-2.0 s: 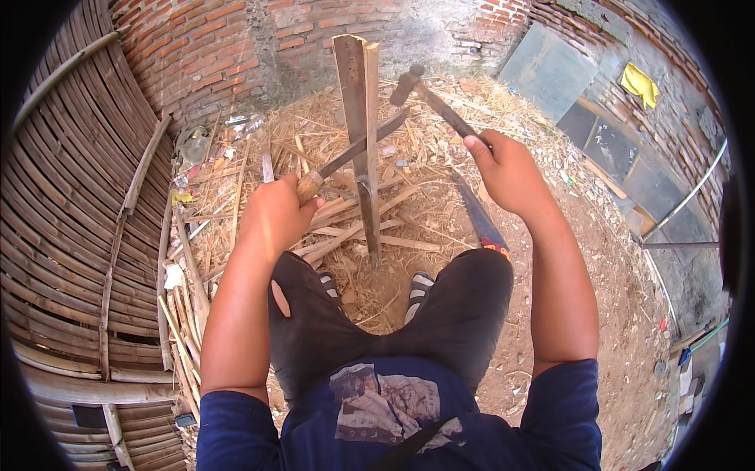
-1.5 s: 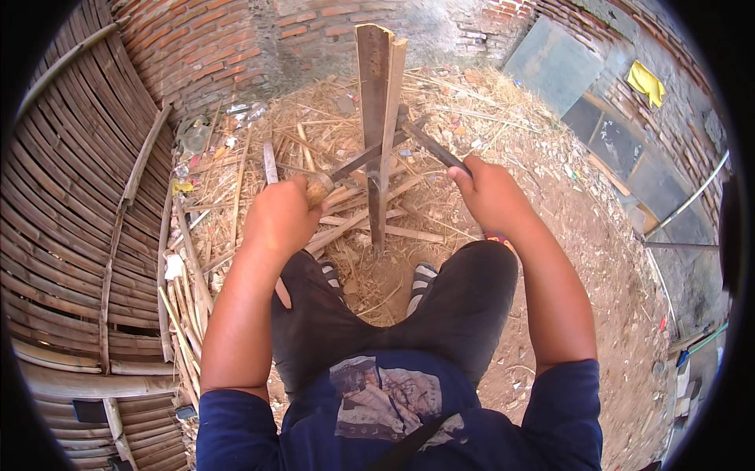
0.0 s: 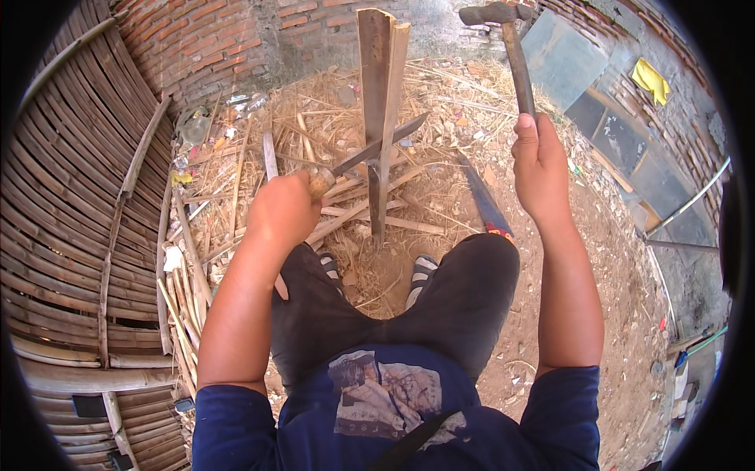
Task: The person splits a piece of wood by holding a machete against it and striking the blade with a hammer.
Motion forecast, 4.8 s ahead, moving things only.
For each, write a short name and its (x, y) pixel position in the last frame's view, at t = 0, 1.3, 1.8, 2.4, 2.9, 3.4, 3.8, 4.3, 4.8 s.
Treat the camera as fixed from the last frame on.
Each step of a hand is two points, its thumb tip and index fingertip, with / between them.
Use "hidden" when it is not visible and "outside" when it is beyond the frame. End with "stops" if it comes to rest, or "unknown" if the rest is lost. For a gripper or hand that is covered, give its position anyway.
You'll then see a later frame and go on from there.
machete with wooden handle: (360, 157) (355, 164) (353, 169) (356, 168) (349, 174) (354, 169) (349, 170) (333, 166) (344, 167)
hammer: (517, 61) (472, 112) (487, 100) (458, 122) (417, 162) (431, 155) (507, 84) (410, 204) (456, 85)
wide bamboo piece with dark patch: (379, 139) (372, 140) (371, 141) (374, 141) (370, 137) (371, 137) (364, 140) (346, 131) (357, 135)
left hand: (318, 202)/(297, 194) (317, 208)/(295, 202) (315, 212)/(297, 205) (324, 207)/(303, 200) (317, 211)/(298, 204) (318, 210)/(301, 203) (314, 212)/(297, 205) (302, 209)/(288, 203) (320, 208)/(298, 204)
right hand: (511, 124)/(512, 141) (467, 169)/(476, 173) (481, 156)/(483, 168) (475, 163)/(482, 174) (437, 190)/(449, 195) (449, 181)/(462, 187) (486, 144)/(485, 155) (433, 214)/(446, 220) (463, 138)/(466, 133)

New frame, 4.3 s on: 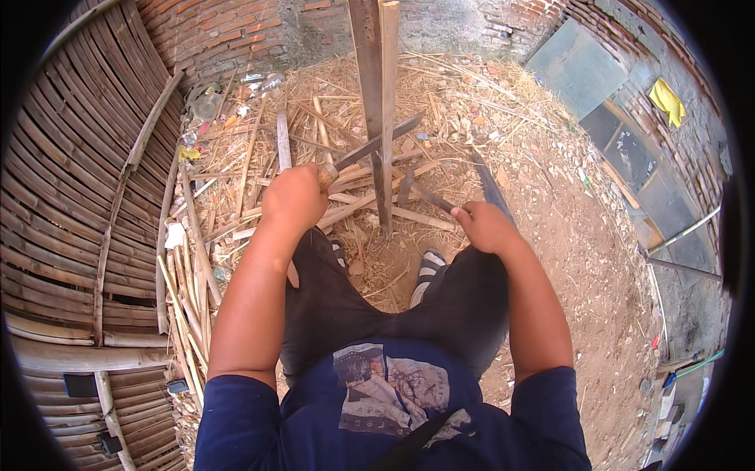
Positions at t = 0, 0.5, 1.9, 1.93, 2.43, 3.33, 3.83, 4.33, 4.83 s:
machete with wooden handle: (360, 152) (371, 155) (367, 152) (368, 151) (372, 157) (373, 162) (373, 170) (376, 183) (381, 168)
hammer: (433, 199) (497, 86) (431, 163) (432, 169) (432, 143) (445, 133) (441, 152) (426, 173) (458, 123)
wide bamboo piece with dark patch: (376, 118) (388, 122) (380, 121) (381, 120) (386, 125) (384, 121) (386, 123) (395, 126) (390, 131)
left hand: (323, 194)/(308, 187) (342, 194)/(319, 188) (339, 194)/(321, 190) (340, 194)/(322, 190) (342, 198)/(326, 192) (340, 203)/(324, 197) (342, 207)/(330, 201) (350, 213)/(337, 208) (353, 210)/(336, 202)
right hand: (456, 211)/(467, 219) (501, 139)/(501, 134) (452, 184)/(458, 194) (454, 183)/(459, 194) (448, 170)/(458, 181) (468, 160)/(470, 173) (457, 174)/(460, 185) (441, 193)/(446, 203) (459, 164)/(460, 177)

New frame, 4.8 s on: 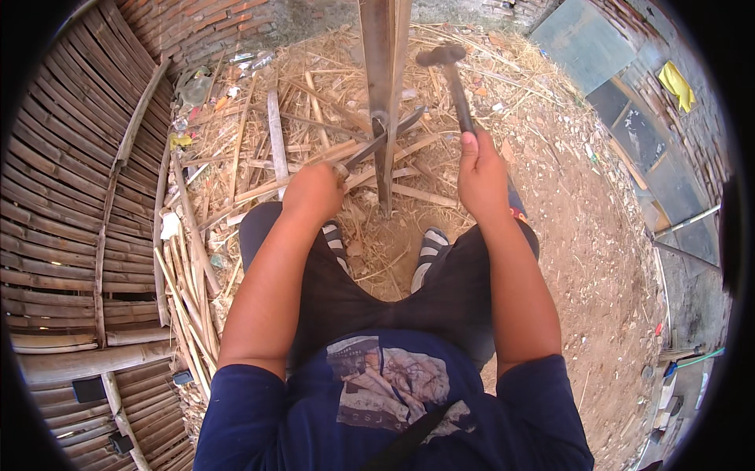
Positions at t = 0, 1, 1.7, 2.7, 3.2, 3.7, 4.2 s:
machete with wooden handle: (374, 145) (375, 168) (373, 171) (375, 188) stops
hammer: (458, 94) (430, 148) (428, 137) (421, 152) (421, 153) (418, 152) (420, 162)
wide bamboo piece with dark patch: (382, 104) (376, 100) (368, 103) (360, 108) (370, 107) (389, 109) (380, 113)
left hand: (344, 191)/(327, 184) (338, 196)/(336, 193) (348, 201)/(334, 195) (351, 214)/(340, 209) (356, 215)/(342, 208) stops
right hand: (460, 140)/(461, 154) (441, 165)/(440, 179) (433, 158)/(429, 173) (425, 172)/(428, 182) (423, 170)/(425, 180) (422, 167)/(419, 181) (422, 179)/(424, 190)

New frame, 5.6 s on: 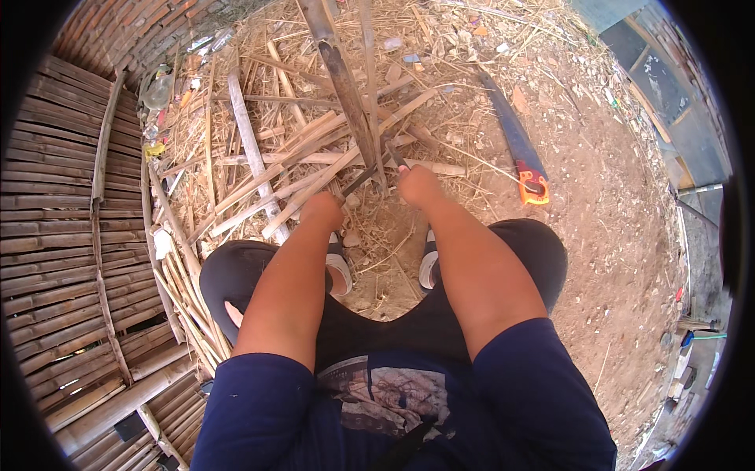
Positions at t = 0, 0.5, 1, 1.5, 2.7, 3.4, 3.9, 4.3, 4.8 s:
machete with wooden handle: (365, 177) (363, 178) (362, 181) (363, 183) (362, 163) (339, 84) (293, 83) (302, 101) (361, 155)
hammer: (395, 157) (395, 159) (398, 162) (397, 165) (421, 99) (540, 24) (564, 25) (477, 29) (444, 80)
wide bamboo piece with dark patch: (341, 80) (336, 85) (336, 90) (337, 92) (291, 95) (316, 71) (296, 59) (227, 44) (322, 67)
left hand: (334, 213)/(331, 207) (337, 212)/(330, 210) (335, 217)/(329, 213) (338, 219)/(330, 215) (355, 202)/(334, 207) (344, 154)/(327, 155) (290, 166)/(271, 176) (277, 156)/(259, 150) (321, 179)/(320, 176)
right hand: (401, 168)/(409, 178) (403, 169)/(412, 175) (402, 168)/(409, 176) (400, 171)/(408, 176) (423, 114)/(412, 134) (540, 57)/(515, 73) (560, 59)/(535, 72) (489, 69)/(481, 87) (452, 100)/(448, 118)

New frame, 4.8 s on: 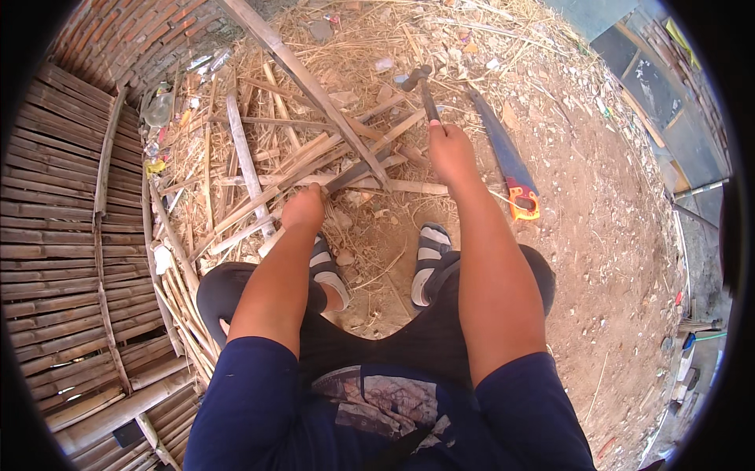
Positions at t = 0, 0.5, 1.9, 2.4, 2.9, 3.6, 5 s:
machete with wooden handle: (352, 175) (368, 162) (386, 169) (382, 164) (385, 172) (380, 168) (382, 175)
hammer: (428, 101) (432, 108) (455, 116) (445, 135) (421, 149) (433, 95) (428, 131)
wide bamboo piece with dark patch: (314, 89) (350, 87) (405, 85) (372, 92) (390, 92) (365, 99) (370, 103)
left hand: (314, 199)/(313, 196) (333, 181)/(331, 179) (363, 196)/(358, 191) (355, 196)/(354, 191) (357, 195)/(356, 194) stops
right hand: (435, 121)/(433, 138) (437, 129)/(433, 146) (450, 142)/(453, 152) (447, 150)/(453, 162) (429, 161)/(437, 169) (429, 128)/(435, 138) (431, 150)/(439, 158)

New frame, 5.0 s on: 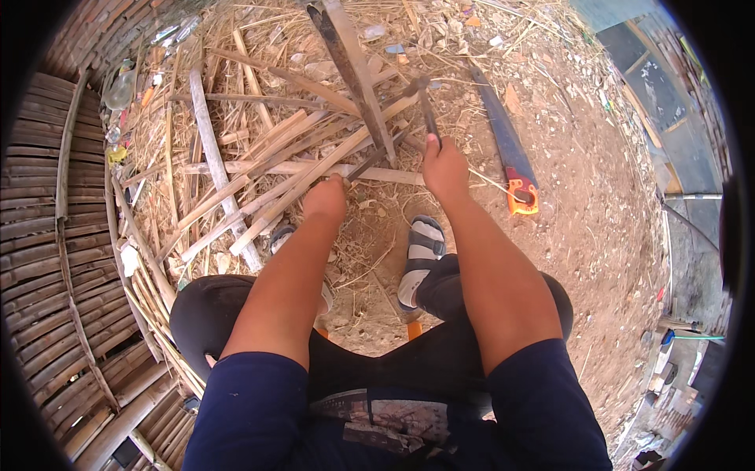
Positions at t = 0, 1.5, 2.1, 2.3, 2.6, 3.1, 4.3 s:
machete with wooden handle: (368, 162) (372, 164) (372, 166) (373, 165) (372, 179) (425, 133) (170, 86)
hammer: (428, 114) (424, 157) (425, 145) (445, 119) (422, 150) (483, 149) (431, 162)
wide bamboo piece with dark patch: (356, 77) (378, 78) (371, 69) (380, 73) (354, 74) (364, 50) (242, 66)
thin split bamboo strip: hidden hidden hidden hidden (427, 79) (621, 185) (546, 164)
left hand: (338, 189)/(334, 189) (333, 188)/(334, 183) (333, 189)/(331, 186) (334, 191)/(336, 186) (339, 201)/(337, 196) (426, 177)/(395, 167) (188, 120)/(196, 139)
right hand: (431, 138)/(439, 147) (431, 174)/(441, 180) (430, 162)/(438, 170) (437, 155)/(441, 166) (427, 164)/(432, 174) (479, 154)/(483, 164) (425, 149)/(447, 170)

